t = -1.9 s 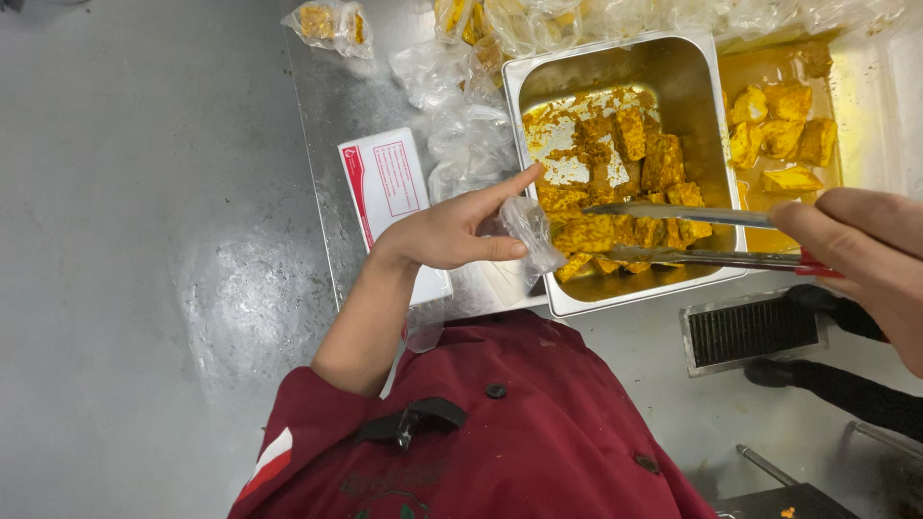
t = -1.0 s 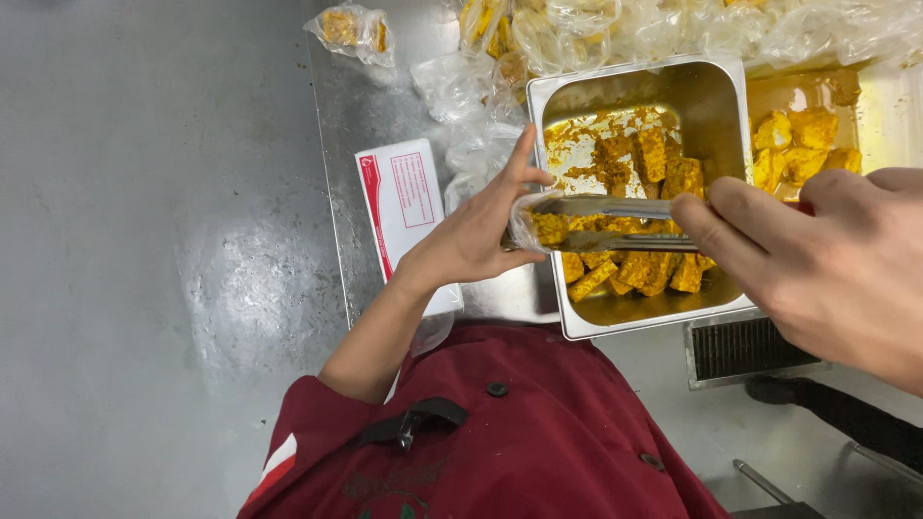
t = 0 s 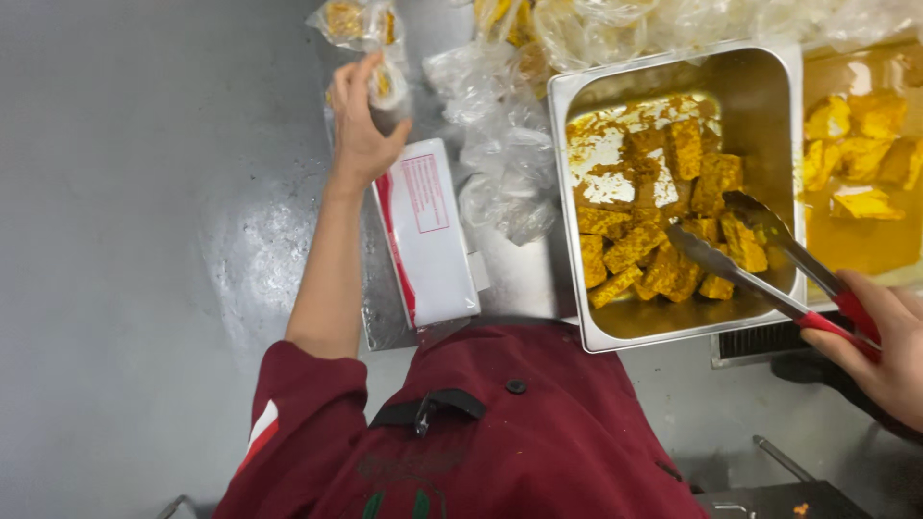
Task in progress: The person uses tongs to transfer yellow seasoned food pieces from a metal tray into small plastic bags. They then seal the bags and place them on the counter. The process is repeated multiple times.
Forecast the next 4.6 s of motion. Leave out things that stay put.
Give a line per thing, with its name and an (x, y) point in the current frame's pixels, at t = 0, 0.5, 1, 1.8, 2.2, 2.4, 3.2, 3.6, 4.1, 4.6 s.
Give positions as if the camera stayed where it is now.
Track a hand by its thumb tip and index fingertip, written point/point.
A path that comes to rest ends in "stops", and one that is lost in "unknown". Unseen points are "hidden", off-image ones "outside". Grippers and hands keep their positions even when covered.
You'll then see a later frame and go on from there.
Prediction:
metal tongs with red handles: (786, 281) (759, 288) (739, 200) (741, 225) (746, 241) (787, 262) (718, 313) (822, 264) (781, 268) (750, 231)
small clear plastic bag: hidden hidden (514, 151) (458, 230) (469, 227) (509, 223) (626, 267) (440, 149) (408, 174) (408, 174)
small clear plastic bag: hidden hidden hidden (514, 199) (514, 199) (514, 199) (514, 199) (514, 199) (503, 190) (492, 181)
yellow seasoned food piece: (685, 148) (685, 148) (685, 148) (677, 163) (672, 170) (688, 170) (626, 269) (438, 152) (397, 177) (397, 177)
left hand: (398, 120)/(372, 58) (481, 170)/(495, 98) (484, 152)/(495, 114) (437, 258)/(464, 197) (461, 262)/(457, 190) (514, 282)/(501, 184) (606, 283)/(646, 204) (452, 169)/(433, 105) (516, 228)/(514, 170) (483, 201)/(473, 147)
right hand: (810, 337)/(844, 282) (769, 345)/(821, 284) (743, 238)/(774, 229) (767, 268)/(784, 242) (787, 295)/(798, 275) (827, 323)/(835, 286) (771, 370)/(769, 290) (864, 343)/(888, 297) (814, 321)/(852, 305) (767, 280)/(796, 270)

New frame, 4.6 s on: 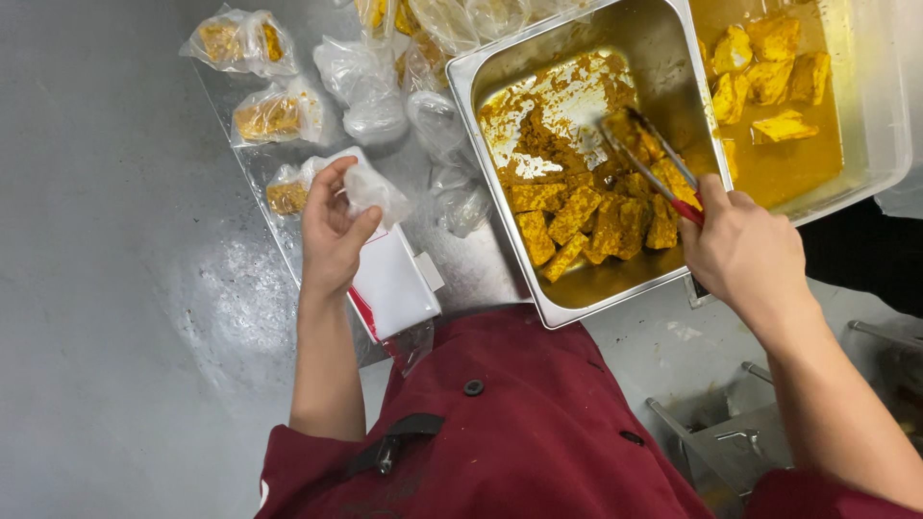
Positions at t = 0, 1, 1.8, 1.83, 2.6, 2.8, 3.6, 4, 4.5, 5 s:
metal tongs with red handles: (659, 170) (659, 154) (560, 249) (556, 251) (629, 302) (601, 318) (579, 313) (554, 295) (674, 152) (679, 163)
small clear plastic bag: (372, 192) (411, 212) (438, 216) (439, 217) (442, 287) (449, 305) (475, 290) (381, 276) (325, 236) (317, 241)
yellow seasoned food piece: (633, 138) (608, 139) (458, 201) (457, 206) (489, 269) (474, 290) (465, 298) (373, 279) (321, 241) (312, 251)
yellow seasoned food piece: hidden hidden (592, 149) (592, 149) (592, 149) (592, 149) (592, 149) (592, 149) (592, 149) (618, 120)
left hand: (381, 210)/(354, 158) (440, 237)/(397, 179) (491, 242)/(435, 143) (493, 245)/(434, 143) (491, 301)/(366, 203) (488, 323)/(384, 247) (478, 306)/(447, 239) (406, 278)/(348, 215) (353, 246)/(266, 215) (431, 160)/(414, 87)
right hand: (686, 218)/(713, 200) (699, 192)/(706, 172) (614, 305)/(621, 251) (614, 307)/(620, 252) (698, 354)/(684, 291) (676, 367)/(659, 302) (628, 354)/(616, 293) (625, 329)/(616, 270) (711, 191)/(731, 170) (699, 218)/(694, 197)

